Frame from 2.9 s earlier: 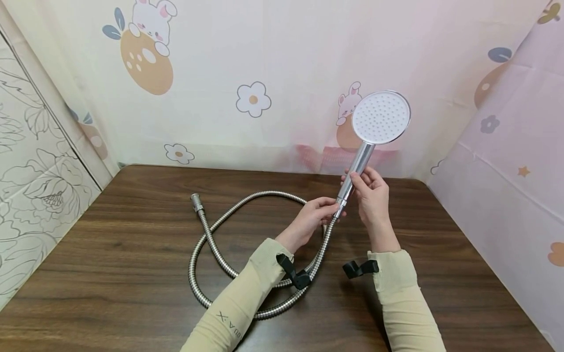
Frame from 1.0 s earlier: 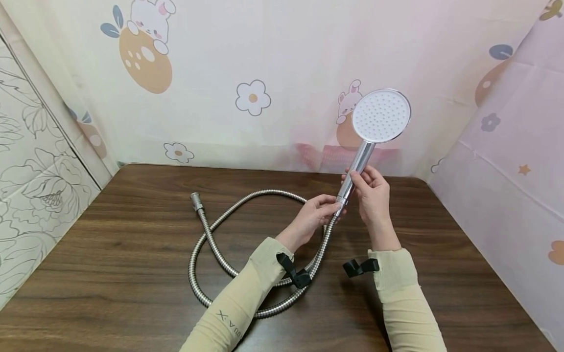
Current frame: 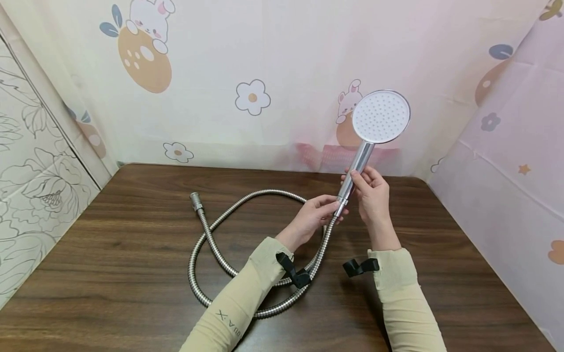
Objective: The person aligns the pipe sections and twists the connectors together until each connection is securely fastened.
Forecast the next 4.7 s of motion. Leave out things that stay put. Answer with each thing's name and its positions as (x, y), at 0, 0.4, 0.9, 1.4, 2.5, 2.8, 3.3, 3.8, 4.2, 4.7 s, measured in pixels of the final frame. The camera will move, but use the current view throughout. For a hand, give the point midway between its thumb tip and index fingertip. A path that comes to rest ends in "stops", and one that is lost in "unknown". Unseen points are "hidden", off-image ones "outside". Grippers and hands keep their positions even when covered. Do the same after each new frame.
chrome shower head with white face: (373, 134) (371, 138) (365, 145) (359, 155) (353, 177) (351, 181) (347, 189) (344, 195) stops
left hand: (351, 204) (352, 206) (354, 209) (357, 217) (357, 231) (356, 232) (356, 237) (355, 239) stops
right hand: (362, 167) (362, 171) (360, 174) (360, 183) (359, 202) (358, 205) (356, 211) (354, 214) stops

